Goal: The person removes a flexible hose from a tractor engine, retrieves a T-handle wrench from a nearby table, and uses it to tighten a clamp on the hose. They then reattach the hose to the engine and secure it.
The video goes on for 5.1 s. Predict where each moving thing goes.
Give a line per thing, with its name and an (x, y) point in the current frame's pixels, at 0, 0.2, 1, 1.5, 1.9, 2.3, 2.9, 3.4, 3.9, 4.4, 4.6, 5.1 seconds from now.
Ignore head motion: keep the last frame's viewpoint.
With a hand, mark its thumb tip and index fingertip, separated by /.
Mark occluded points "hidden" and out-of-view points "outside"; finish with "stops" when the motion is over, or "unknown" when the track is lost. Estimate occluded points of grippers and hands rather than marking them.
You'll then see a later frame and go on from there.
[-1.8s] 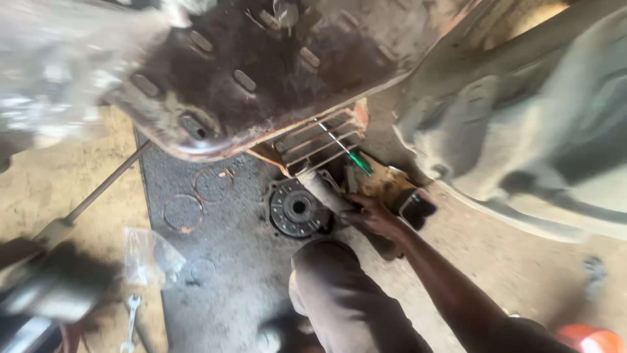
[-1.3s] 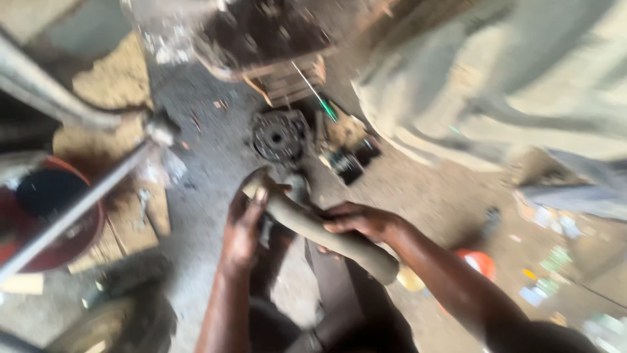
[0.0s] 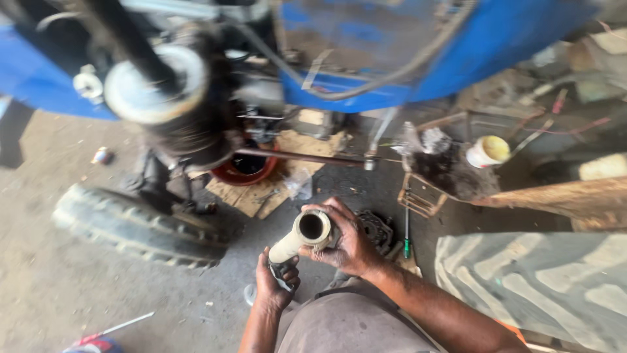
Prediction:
grey rubber hose with clamps: (294, 240) (245, 246) (48, 197) (38, 200) (18, 198) outside (11, 163) (14, 145) (12, 122) (5, 116) (19, 116) (5, 105)
small dark rag: (283, 275) (237, 288) outside (89, 344) (69, 309) (46, 266) outside outside outside outside outside (9, 142)
left hand: (265, 249)/(287, 251) (217, 260)/(244, 263) outside/(133, 347) (78, 327)/(92, 322) (2, 254)/(19, 253) (47, 212)/(47, 198) outside/(13, 160) outside outside outside outside (11, 99)/(51, 105)
right hand: (300, 255)/(306, 208) (230, 257)/(235, 221) (56, 197)/(62, 164) (39, 199)/(47, 175) (16, 200)/(26, 173) outside (62, 200)/(68, 163) (54, 189)/(89, 177) (68, 174)/(106, 156) (80, 171)/(108, 154) (73, 168)/(105, 154) outside/(20, 141)

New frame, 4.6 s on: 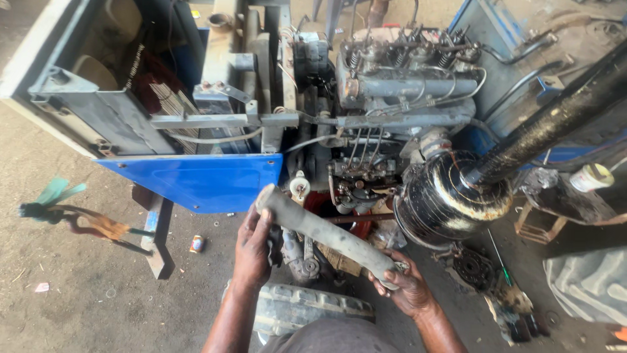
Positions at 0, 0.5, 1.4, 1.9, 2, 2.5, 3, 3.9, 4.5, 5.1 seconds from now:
grey rubber hose with clamps: (328, 235) (319, 228) (328, 260) (326, 269) (326, 268) (324, 269) (312, 260) (305, 258) (320, 238) (324, 233)
small dark rag: (275, 247) (306, 260) (277, 270) (259, 277) (261, 274) (246, 286) (233, 296) (230, 302) (254, 319) (284, 332)
left hand: (269, 210)/(271, 194) (316, 221)/(317, 217) (270, 251)/(283, 245) (285, 287)/(285, 257) (286, 284)/(282, 253) (268, 271)/(270, 253) (231, 263)/(240, 259) (227, 269)/(237, 263) (266, 294)/(259, 273) (301, 305)/(303, 283)
right hand: (387, 273)/(375, 252) (379, 281)/(347, 259) (361, 274)/(357, 247) (362, 291)/(359, 263) (364, 292)/(361, 262) (376, 298)/(368, 258) (392, 278)/(386, 235) (377, 256)/(373, 229) (377, 215)/(371, 202) (331, 187)/(318, 187)

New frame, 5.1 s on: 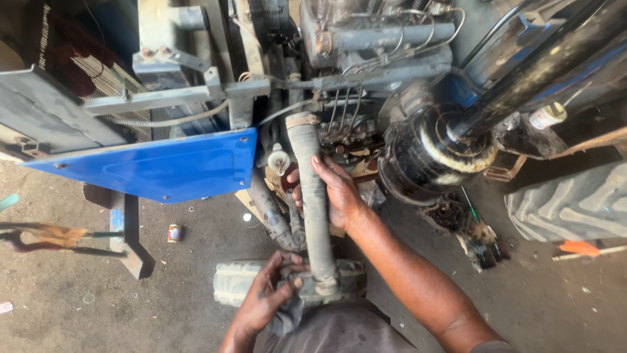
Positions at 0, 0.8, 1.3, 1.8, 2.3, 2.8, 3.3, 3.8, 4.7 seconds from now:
grey rubber hose with clamps: (315, 206) (294, 192) (316, 111) (280, 41) (275, 27) (331, 92) (302, 174) (300, 236) (320, 187)
small dark rag: (288, 312) (317, 253) (251, 172) (180, 85) hidden hidden hidden hidden (239, 223)
left hand: (302, 282)/(299, 260) (326, 217)/(325, 211) (195, 111)/(203, 89) (183, 34)/outside (177, 33)/outside (279, 123)/(274, 109) (295, 207)/(296, 181) (277, 231)/(288, 218) (273, 201)/(271, 172)
right hand: (317, 157)/(301, 159) (325, 266)/(339, 206) (362, 151)/(362, 115) (333, 81)/(327, 44) (339, 54)/(326, 19) (339, 163)/(353, 142) (315, 231)/(320, 190) (350, 218)/(341, 195) (360, 208)/(370, 182)

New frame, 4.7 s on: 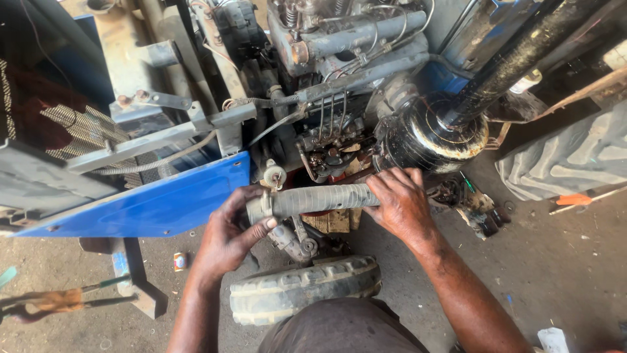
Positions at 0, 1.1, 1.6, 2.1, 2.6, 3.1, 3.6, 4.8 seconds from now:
grey rubber hose with clamps: (321, 199) (307, 210) (284, 227) (272, 253) (274, 266) (339, 227) (434, 244) outside
small dark rag: (247, 253) (246, 246) (276, 242) (252, 251) hidden hidden hidden hidden
left hand: (277, 223)/(269, 193) (270, 229)/(245, 188) (238, 209)/(251, 196) (210, 211)/(241, 201) (215, 214)/(248, 201) (342, 193)/(350, 189) (437, 204)/(441, 204) outside
right hand: (364, 210)/(369, 184) (341, 238)/(354, 211) (320, 278)/(326, 243) (337, 326)/(322, 277) outside/(314, 297) (378, 280)/(386, 258) (453, 241)/(457, 233) outside

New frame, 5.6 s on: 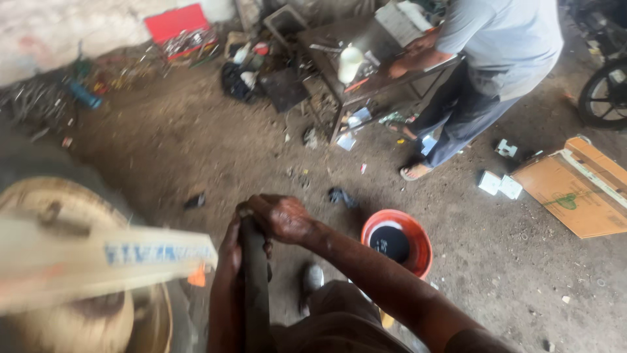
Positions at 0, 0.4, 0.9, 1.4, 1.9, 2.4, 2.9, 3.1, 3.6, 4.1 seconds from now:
grey rubber hose with clamps: (255, 279) (235, 160) (222, 72) (239, 62) (246, 61) (240, 65) (230, 70) (228, 62) (251, 42) (276, 108)
red T-handle wrench: (350, 80) (350, 80) (350, 80) (350, 80) (350, 80) (350, 80) (349, 91) (355, 79) (313, 68) (292, 177)
cream plastic mug: (350, 65) (350, 65) (350, 65) (353, 73) (359, 30) stops
small dark rag: hidden hidden (232, 78) (249, 71) hidden hidden hidden hidden hidden hidden
left hand: (232, 216)/(260, 224) (216, 114)/(241, 123) (216, 42)/(236, 55) (230, 49)/(249, 61) (239, 53)/(254, 66) (232, 57)/(249, 69) (228, 64)/(241, 75) (229, 55)/(241, 67) (268, 23)/(277, 41) (328, 102)/(321, 126)
right hand: (251, 216)/(243, 203) (256, 114)/(262, 121) (334, 95)/(330, 101) (360, 86)/(360, 91) (358, 51)/(365, 50) (358, 79)/(358, 83) (356, 105)/(357, 105) (358, 97)/(361, 93) (336, 95)/(323, 96) (261, 214)/(281, 211)

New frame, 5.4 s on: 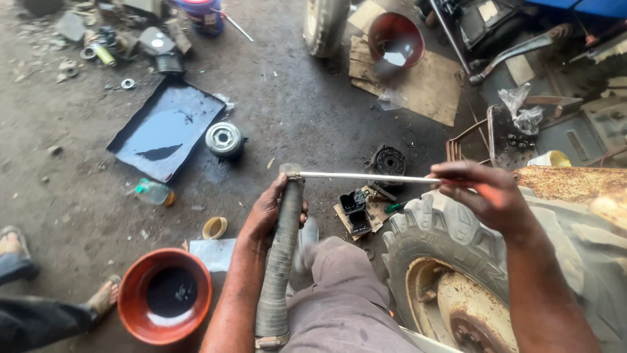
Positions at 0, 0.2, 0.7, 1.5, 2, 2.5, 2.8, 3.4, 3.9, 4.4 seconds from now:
grey rubber hose with clamps: (281, 255) (282, 204) (302, 88) outside outside outside outside outside outside outside
red T-handle wrench: (392, 178) (392, 139) (402, 20) outside outside outside outside outside outside outside
left hand: (281, 174)/(301, 187) (283, 131)/(302, 145) (302, 23)/(318, 42) outside outside outside outside outside outside outside
right hand: (447, 191)/(440, 169) (437, 135)/(440, 105) (470, 10)/outside outside outside outside outside outside outside outside

